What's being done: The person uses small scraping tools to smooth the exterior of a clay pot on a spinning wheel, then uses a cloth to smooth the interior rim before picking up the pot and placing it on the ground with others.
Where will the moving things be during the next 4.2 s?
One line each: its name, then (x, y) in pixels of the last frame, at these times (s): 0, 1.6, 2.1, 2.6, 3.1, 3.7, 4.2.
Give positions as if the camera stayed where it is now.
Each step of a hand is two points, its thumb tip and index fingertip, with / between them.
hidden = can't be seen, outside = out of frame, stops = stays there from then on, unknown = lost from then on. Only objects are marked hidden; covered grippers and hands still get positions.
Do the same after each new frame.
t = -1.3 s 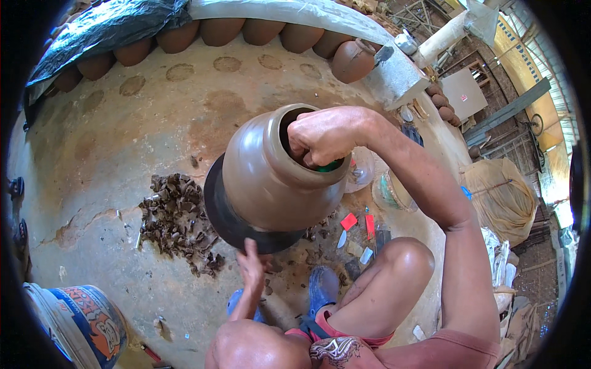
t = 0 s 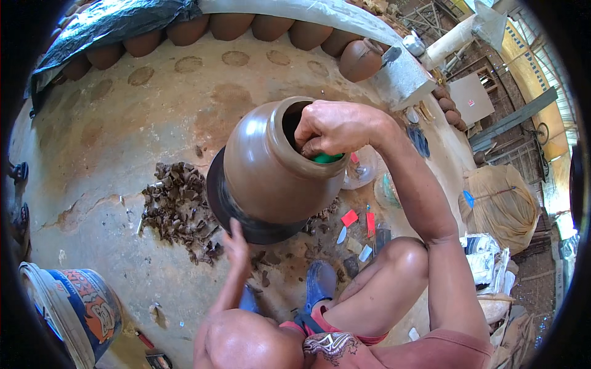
large wet clay pot: (282, 164) (279, 160) (270, 163) (265, 166) (209, 161) (211, 164) (208, 178)
black pottery wheel: (246, 217) (256, 222) (253, 228) (262, 237) (263, 209) (272, 212) (276, 213)
green plastic scraper: (327, 158) (320, 153) (312, 138) (362, 230) (367, 226) stops
pale blue rectangular scraper: (365, 253) (365, 253) (365, 253) (365, 253) (365, 253) (377, 249) (364, 154)
left hand: (249, 222)/(252, 227) (232, 217)/(242, 220) (213, 203)/(205, 197) (217, 208)/(209, 206) (198, 211)/(194, 209) (198, 217)/(192, 213) (181, 210)/(184, 205)
right hand: (324, 157)/(323, 155) (318, 146)/(310, 142) (330, 117)/(321, 112) (368, 220)/(365, 217) (377, 226)/(375, 219) (373, 254)/(377, 256) (366, 165)/(360, 159)

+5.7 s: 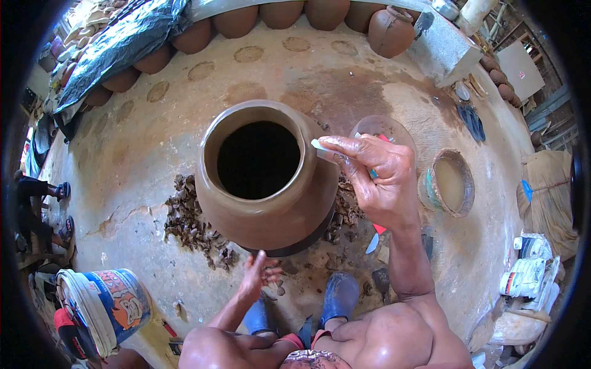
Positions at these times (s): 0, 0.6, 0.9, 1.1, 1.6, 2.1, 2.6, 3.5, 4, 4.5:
large wet clay pot: (266, 175) (267, 171) (284, 170) (275, 170) (281, 170) (284, 172) (292, 175) (293, 175) (284, 173) (274, 175)
black pottery wheel: (284, 249) (275, 250) (284, 247) (278, 250) (273, 251) (268, 252) (256, 251) (255, 252) (261, 255) hidden
pale blue rectangular scraper: (325, 148) (332, 168) (337, 174) (324, 175) (322, 176) (308, 174) (308, 174) (300, 184) (300, 189) (306, 207)
left hand: (253, 247)/(256, 246) (244, 234)/(246, 237) (251, 237)/(254, 242) (245, 235)/(247, 238) (252, 240)/(256, 246) (249, 236)/(251, 237) (248, 236)/(254, 239) (269, 251)/(272, 252) (258, 247)/(265, 251) (237, 232)/(240, 231)
right hand: (341, 158)/(326, 139) (338, 167)/(326, 146) (334, 172)/(322, 149) (334, 173)/(322, 150) (338, 176)/(326, 152) (336, 178)/(322, 152) (342, 173)/(323, 149) (337, 185)/(322, 165) (330, 192)/(316, 168) (332, 210)/(312, 183)

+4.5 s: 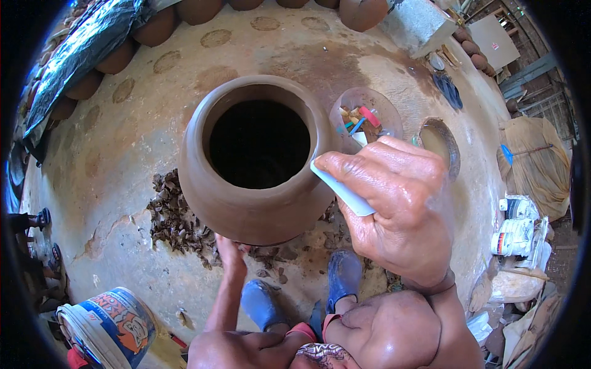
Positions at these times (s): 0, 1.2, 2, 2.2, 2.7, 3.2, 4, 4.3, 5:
large wet clay pot: (258, 160) (222, 160) (213, 164) (219, 163) (225, 156) (225, 158) (239, 156) stops
black pottery wheel: hidden (300, 198) (277, 225) (276, 227) (272, 229) (270, 233) stops
pale blue rectangular scraper: (342, 189) (357, 168) (353, 121) (349, 126) (353, 143) (351, 162) (342, 171) (348, 173) (331, 175)
left hand: (228, 225)/(230, 224) (216, 223)/(217, 222) (197, 196)/(196, 192) (201, 206)/(200, 205) (209, 217)/(208, 212) (210, 220)/(215, 220) (246, 230)/(256, 235) (247, 229)/(258, 234) (227, 226)/(233, 226)
right hand: (350, 188)/(330, 161) (362, 171)/(362, 167) (342, 129)/(334, 105) (340, 136)/(331, 114) (336, 152)/(327, 127) (340, 168)/(333, 140) (331, 179)/(329, 144) (335, 181)/(333, 145) (325, 185)/(320, 146)

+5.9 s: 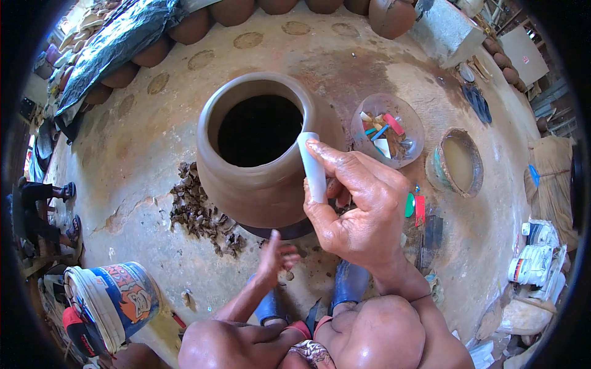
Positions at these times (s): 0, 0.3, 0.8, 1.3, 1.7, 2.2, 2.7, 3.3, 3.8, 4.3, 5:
large wet clay pot: (265, 150) (258, 152) (246, 152) (236, 157) (231, 158) (243, 154) (257, 150) (259, 146) (268, 141) (268, 142) (261, 142)
black pottery wheel: (282, 232) (273, 234) (328, 170) (310, 197) (288, 225) (272, 235) (280, 232) (275, 232) (281, 228) (269, 228) (316, 208)
pale blue rectangular scraper: (313, 167) (306, 176) (304, 193) (386, 212) (395, 217) stops
left hand: (269, 231)/(277, 237) (239, 211)/(237, 211) (242, 212)/(238, 210) (224, 214)/(228, 213) (209, 185)/(214, 185) (248, 221)/(253, 220) (246, 217)/(254, 216) (274, 233)/(280, 240) (260, 218)/(268, 224) (265, 226)/(272, 231) (242, 206)/(238, 204)
right hand: (317, 183)/(310, 141) (315, 199)/(310, 148) (340, 206)/(339, 163) (394, 204)/(397, 195) (358, 165)/(346, 144) (326, 198)/(313, 147) (317, 203)/(312, 146) (320, 214)/(320, 150) (315, 228)/(324, 156) (290, 231)/(322, 155) (277, 262)/(303, 178)

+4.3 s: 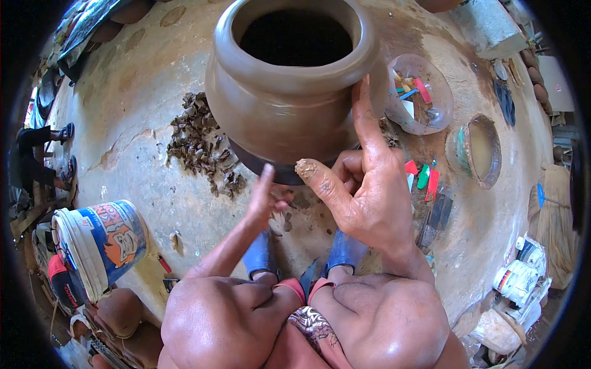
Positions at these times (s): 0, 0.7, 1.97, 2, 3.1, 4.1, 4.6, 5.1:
large wet clay pot: (292, 78) (283, 77) (245, 78) (244, 79) (263, 89) (340, 85) (347, 90) (348, 89)
black pottery wheel: (277, 170) (332, 158) (310, 140) (309, 140) (330, 159) (276, 141) (272, 139) (272, 136)
small beige folded cloth: (411, 208) (411, 208) (411, 208) (411, 208) (410, 207) outside (337, 11) (340, 13)
left hand: (274, 166)/(280, 174) (252, 142)/(247, 141) (236, 151)/(240, 146) (235, 151)/(240, 146) (242, 160)/(247, 158) (243, 106)/(239, 106) (253, 88)/(255, 94) (297, 179)/(298, 182)
right hand: (314, 167)/(366, 87) (292, 203)/(340, 107) (412, 283)/(423, 268) (413, 283)/(422, 268) (405, 215)/(407, 207) (439, 17)/outside (383, 21)/outside (382, 21)/outside

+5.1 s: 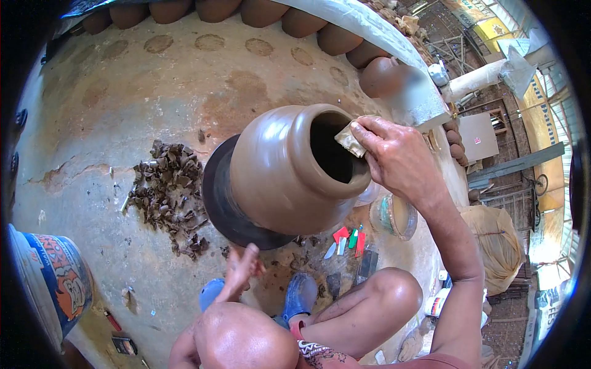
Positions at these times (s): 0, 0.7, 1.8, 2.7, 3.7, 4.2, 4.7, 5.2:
large wet clay pot: (300, 170) (296, 173) (293, 171) (291, 175) (291, 176) (287, 176) (290, 174) (291, 173)
black pottery wheel: (228, 203) (223, 200) (221, 202) (218, 205) (221, 208) (214, 209) (222, 207) (219, 203)
small beige folded cloth: (351, 139) (349, 143) (351, 143) (354, 158) (357, 168) (353, 166) (342, 141) (344, 149)
left hand: (254, 245)/(249, 247) (257, 252)/(255, 255) (210, 188)/(205, 192) (229, 224)/(225, 226) (215, 216)/(217, 220) (217, 217)/(218, 223) (209, 208)/(195, 207) (227, 224)/(222, 224)
right hand: (370, 148)/(360, 128) (369, 151)/(361, 133) (373, 155)/(365, 134) (381, 169)/(371, 150) (378, 173)/(376, 161) (381, 175)/(376, 162) (360, 146)/(356, 127) (367, 150)/(367, 142)

